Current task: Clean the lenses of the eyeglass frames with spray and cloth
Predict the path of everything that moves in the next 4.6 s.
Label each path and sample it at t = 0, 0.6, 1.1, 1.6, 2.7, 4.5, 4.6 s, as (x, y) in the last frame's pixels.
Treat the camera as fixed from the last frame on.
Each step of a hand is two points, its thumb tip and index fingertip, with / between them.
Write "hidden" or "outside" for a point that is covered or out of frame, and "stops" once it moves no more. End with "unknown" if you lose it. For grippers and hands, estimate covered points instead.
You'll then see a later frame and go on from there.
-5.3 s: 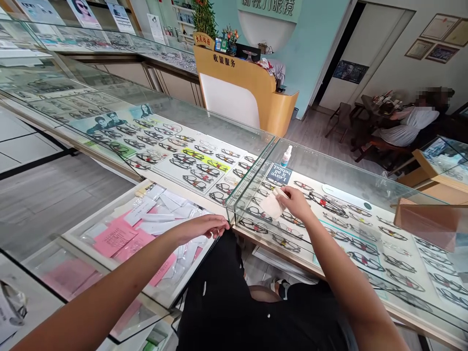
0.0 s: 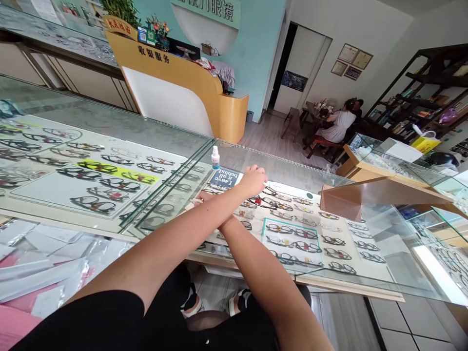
left hand: (264, 186)/(266, 188) (262, 186)/(263, 193) (265, 187)/(265, 191) (223, 254)/(230, 257) (59, 192)/(60, 194) unknown

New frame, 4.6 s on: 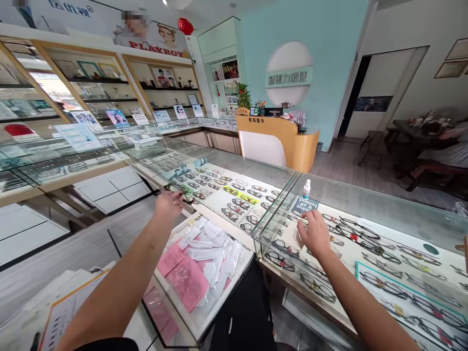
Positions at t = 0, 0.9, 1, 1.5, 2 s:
black round eyeglasses: hidden (321, 206) (323, 206) (369, 208) (362, 215)
right hand: (299, 220)/(300, 219) (331, 228)/(331, 225) (334, 226)/(333, 224) (386, 214)/(386, 222) (381, 223)/(381, 228)

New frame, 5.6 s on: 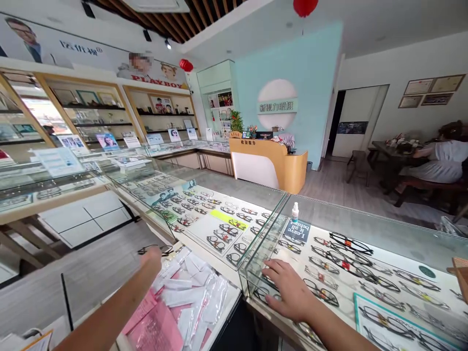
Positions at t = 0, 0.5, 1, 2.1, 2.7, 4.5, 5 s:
black eyeglasses with orange tag: hidden (236, 223) (304, 233) (351, 230) stops
right hand: (268, 300)/(259, 274) (277, 265)/(278, 263) (315, 261)/(317, 258) (372, 237)/(370, 241) (372, 237)/(372, 237) unknown

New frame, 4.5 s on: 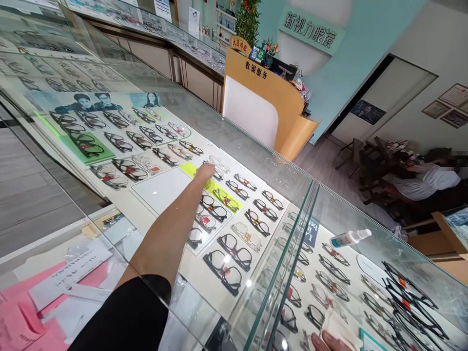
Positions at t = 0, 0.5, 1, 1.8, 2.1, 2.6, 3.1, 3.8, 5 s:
thin dark-framed eyeglasses: hidden (189, 182) (220, 225) outside hidden hidden outside outside (442, 276)

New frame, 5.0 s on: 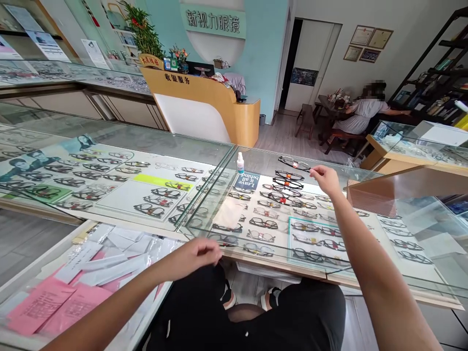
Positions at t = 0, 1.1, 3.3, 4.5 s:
clear-framed eyeglasses: hidden hidden (107, 234) (244, 193)
right hand: (309, 170)/(309, 173) (258, 195)/(258, 188) (224, 233)/(216, 215) (258, 209)/(259, 211)

